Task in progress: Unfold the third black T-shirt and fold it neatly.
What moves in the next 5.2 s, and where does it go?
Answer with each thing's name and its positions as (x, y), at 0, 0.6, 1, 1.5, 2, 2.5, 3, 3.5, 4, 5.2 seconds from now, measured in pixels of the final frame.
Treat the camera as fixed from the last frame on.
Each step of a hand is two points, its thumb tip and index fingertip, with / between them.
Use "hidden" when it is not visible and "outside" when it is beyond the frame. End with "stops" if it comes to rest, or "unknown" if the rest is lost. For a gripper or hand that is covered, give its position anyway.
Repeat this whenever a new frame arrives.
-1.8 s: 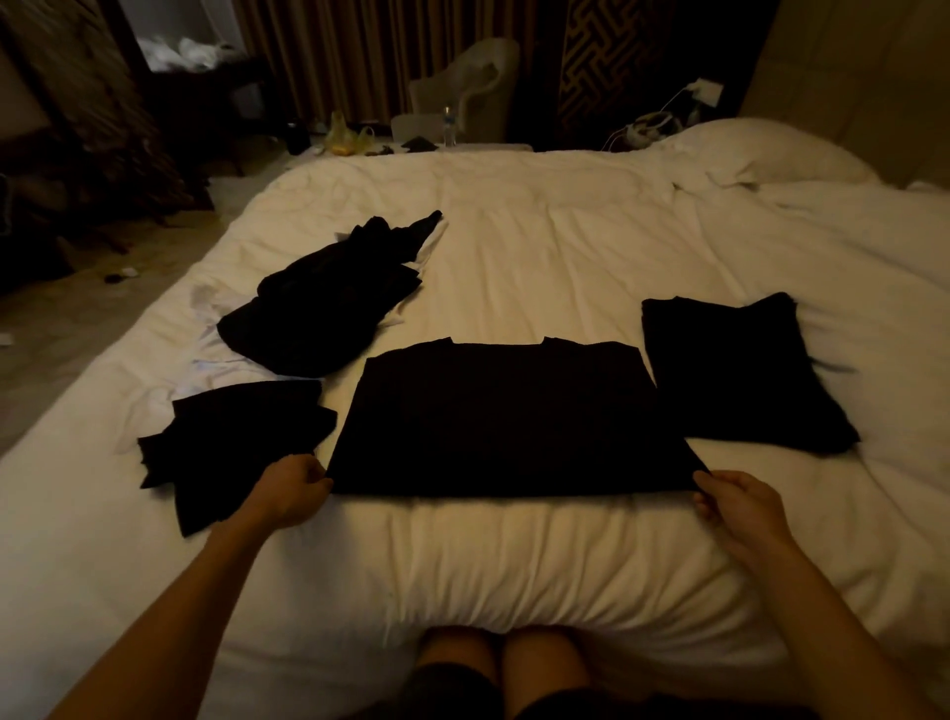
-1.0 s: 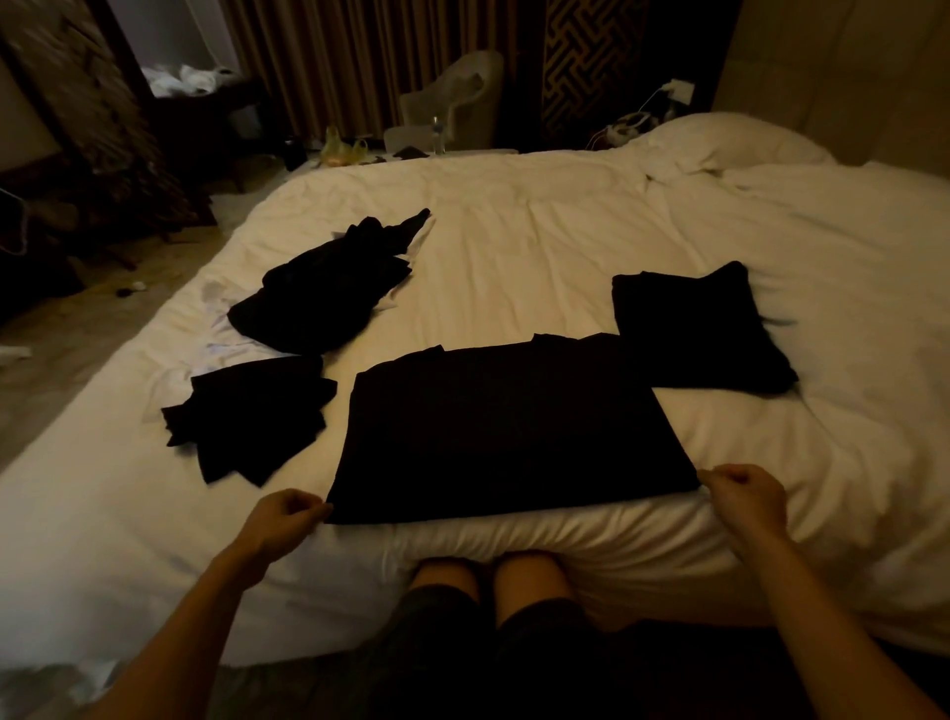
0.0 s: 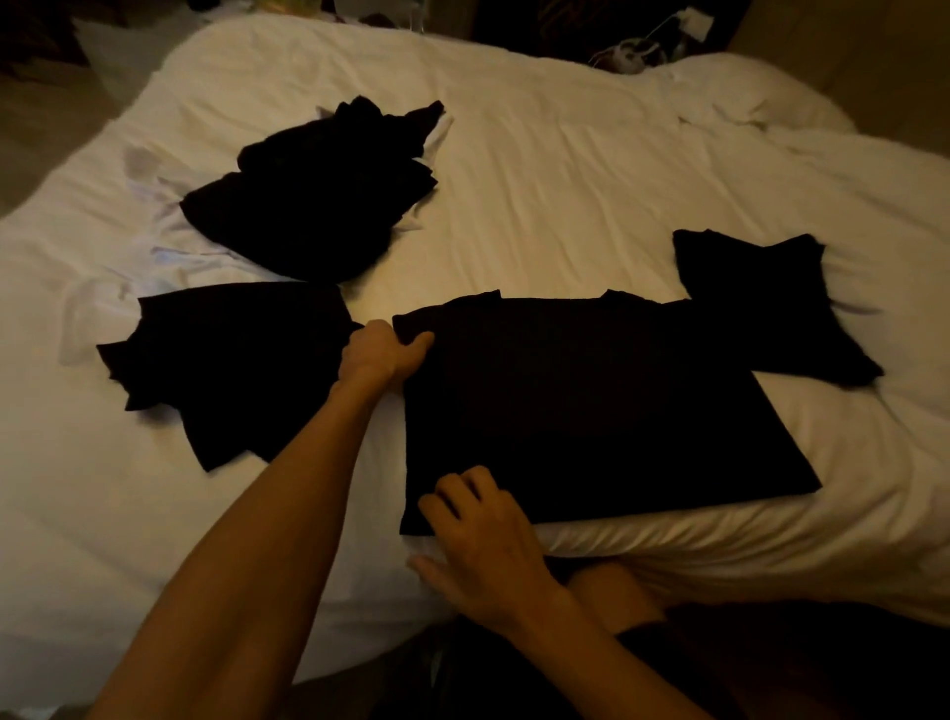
folded black T-shirt: (586, 408) (603, 399) (607, 404) (586, 418) (577, 415) (594, 398) (611, 403) (689, 351) (675, 426) (689, 334)
left hand: (431, 332)/(393, 353) (454, 305)/(443, 314) (603, 273)/(583, 269) (744, 302)/(713, 289) (714, 322)/(707, 323) (656, 438)/(601, 443) (635, 483)/(637, 430) (910, 265)/(916, 242) (823, 318)/(812, 295) (732, 318)/(722, 305)
right hand: (414, 558)/(426, 513) (518, 483)/(525, 483) (692, 469)/(690, 473) (810, 478)/(819, 491) (795, 463)/(793, 464) (798, 485)/(786, 481) (851, 533)/(826, 500) outside outside (848, 346)/(846, 333)

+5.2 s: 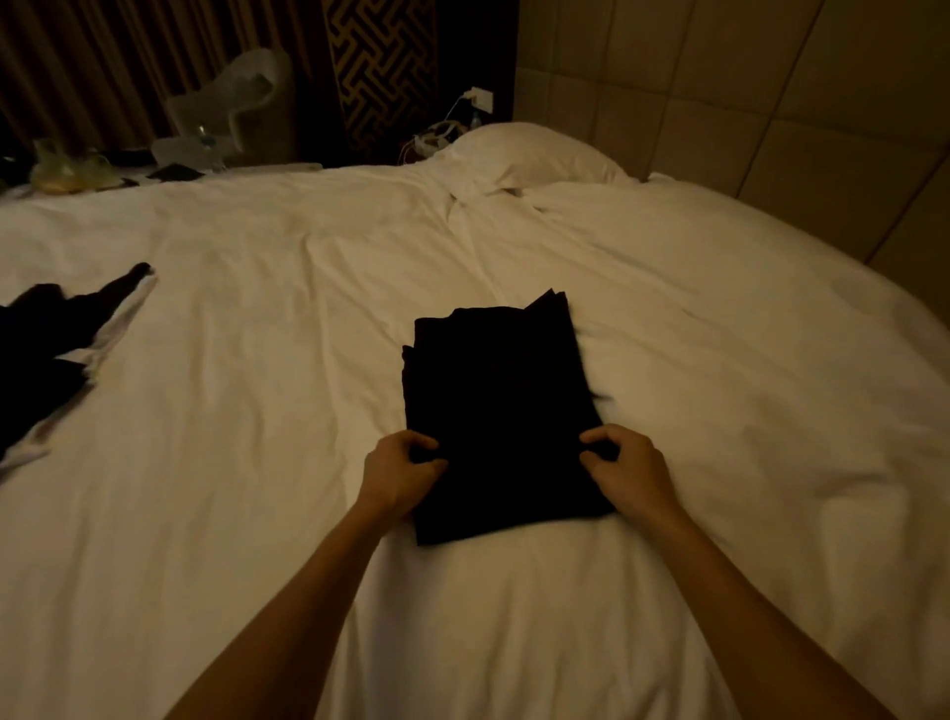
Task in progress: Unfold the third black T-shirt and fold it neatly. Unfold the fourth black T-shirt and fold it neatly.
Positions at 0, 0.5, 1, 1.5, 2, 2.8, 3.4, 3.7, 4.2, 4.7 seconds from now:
black T-shirt with SPRING tulip print: outside outside outside outside outside outside (143, 676) (179, 677) (202, 689) (159, 698)
left hand: (441, 462)/(433, 445) (441, 518)/(428, 502) (168, 579)/(150, 549) outside outside outside outside outside outside/(4, 638) outside
right hand: (585, 457)/(579, 441) (599, 511)/(603, 483) (323, 586)/(353, 510) outside outside outside (97, 639)/(79, 652) (127, 626)/(157, 649) (105, 632)/(189, 601) outside

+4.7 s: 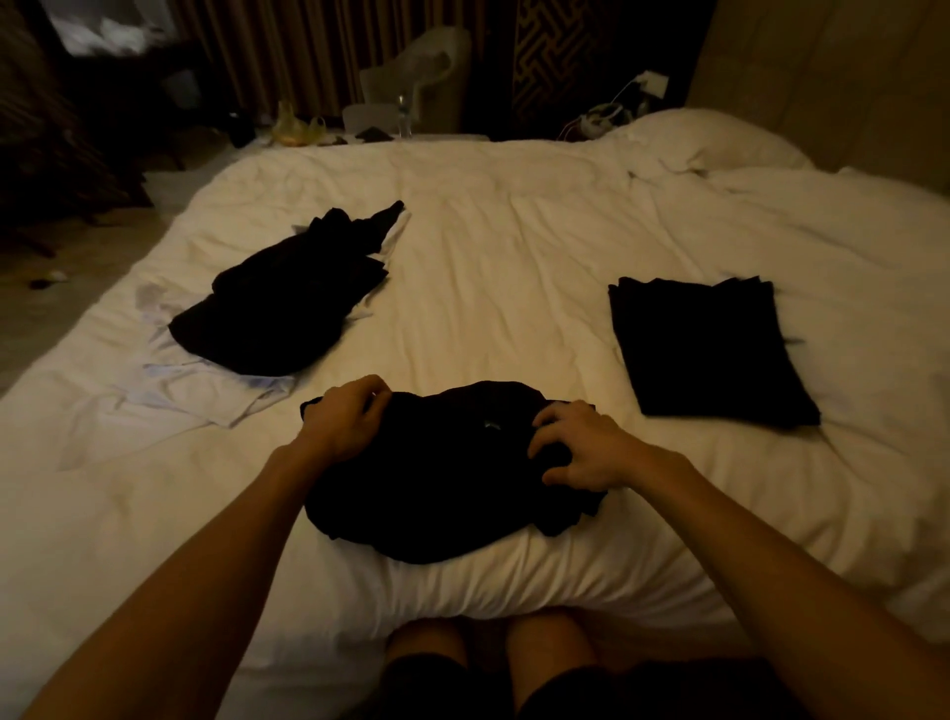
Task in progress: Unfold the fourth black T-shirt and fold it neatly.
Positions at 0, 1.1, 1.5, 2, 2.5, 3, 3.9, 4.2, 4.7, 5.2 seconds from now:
black T-shirt with SPRING tulip print: (445, 472) (467, 437) (483, 450) (507, 498) hidden (574, 590) (457, 440) (451, 413) (445, 435) (451, 422)
left hand: (385, 391)/(388, 403) (263, 206)/(270, 217) (151, 3)/(146, 3) outside unknown
right hand: (541, 480)/(528, 461) (651, 217)/(643, 228) (761, 59)/(723, 64) outside unknown

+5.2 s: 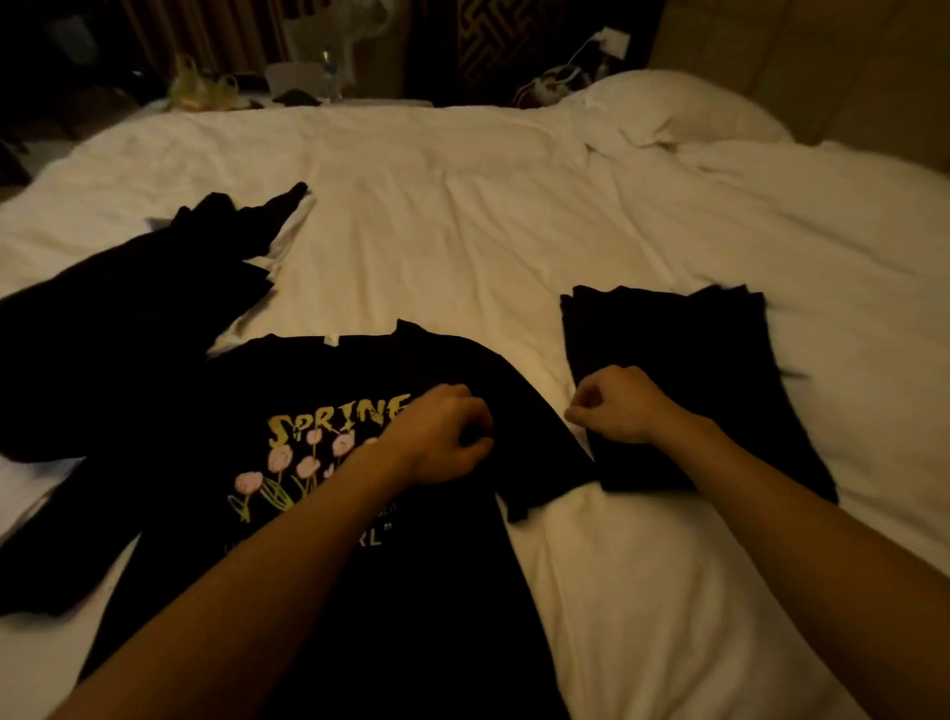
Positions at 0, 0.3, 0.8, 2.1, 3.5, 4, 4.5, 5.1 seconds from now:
black T-shirt with SPRING tulip print: (327, 534) (333, 544) (339, 544) (335, 544) (339, 546) (339, 546) (386, 554) (357, 554)
left hand: (493, 438)/(489, 424) (525, 536)/(524, 457) (556, 430)/(552, 422) (555, 438)/(539, 410) (471, 392)/(447, 356) (151, 491)/(143, 469) outside outside
right hand: (564, 414)/(574, 418) (556, 451)/(587, 461) (609, 378)/(620, 383) (621, 423)/(653, 449) (523, 387)/(534, 349) (292, 472)/(308, 419) (51, 612)/(34, 546) outside

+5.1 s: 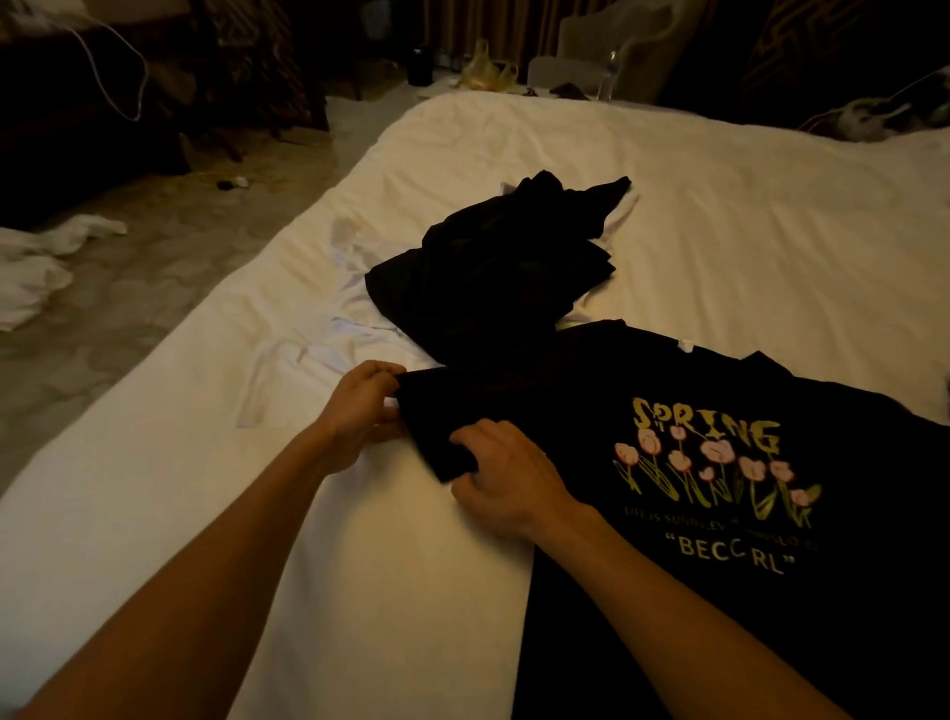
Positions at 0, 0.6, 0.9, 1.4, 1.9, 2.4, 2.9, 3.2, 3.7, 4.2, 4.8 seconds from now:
black T-shirt with SPRING tulip print: (720, 564) (721, 569) (719, 565) (721, 560) (715, 547) (699, 548) stops
left hand: (394, 386)/(408, 374) (417, 428)/(415, 413) (389, 378)/(390, 367) (374, 361)/(392, 355) (363, 350)/(382, 337) (458, 362)/(458, 361) (471, 393)/(436, 324) (451, 358)/(427, 341) (500, 408)/(466, 352) (540, 447)/(502, 385) outside/(502, 699)
right hand: (457, 469)/(451, 432) (464, 468)/(466, 464) (473, 452)/(469, 443) (438, 457)/(440, 453) (408, 453)/(401, 432) (523, 376)/(521, 352) (500, 393)/(517, 345) (535, 367)/(539, 339) (513, 409)/(530, 358) (581, 456)/(609, 382) outside

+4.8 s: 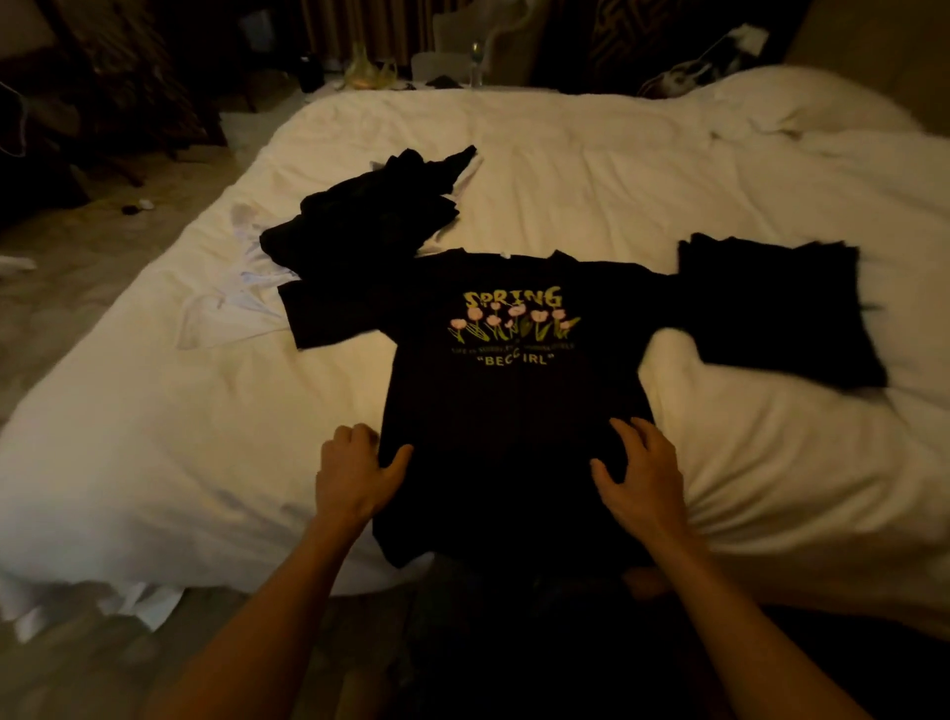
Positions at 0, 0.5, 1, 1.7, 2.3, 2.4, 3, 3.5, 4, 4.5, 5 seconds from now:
black T-shirt with SPRING tulip print: (512, 389) (514, 391) (511, 397) (518, 410) (519, 417) (518, 417) (522, 418) (520, 418) (520, 421) (522, 409) (522, 409)
left hand: (408, 447)/(374, 450) (400, 525)/(391, 531) (356, 532)/(343, 519) (317, 565)/(320, 538) (294, 573)/(294, 550) (278, 571)/(287, 550) (295, 606)/(297, 575) (286, 605)/(290, 574) (292, 614)/(297, 588) (319, 523)/(318, 511) (291, 352)/(287, 342)
right hand: (594, 464)/(616, 428) (640, 549)/(657, 535) (719, 539)/(726, 541) (775, 570)/(775, 556) (774, 595)/(787, 586) (779, 593)/(793, 584) (781, 595)/(786, 572) (780, 595)/(784, 577) (773, 609)/(777, 599) (651, 544)/(658, 529) (386, 377)/(387, 365)

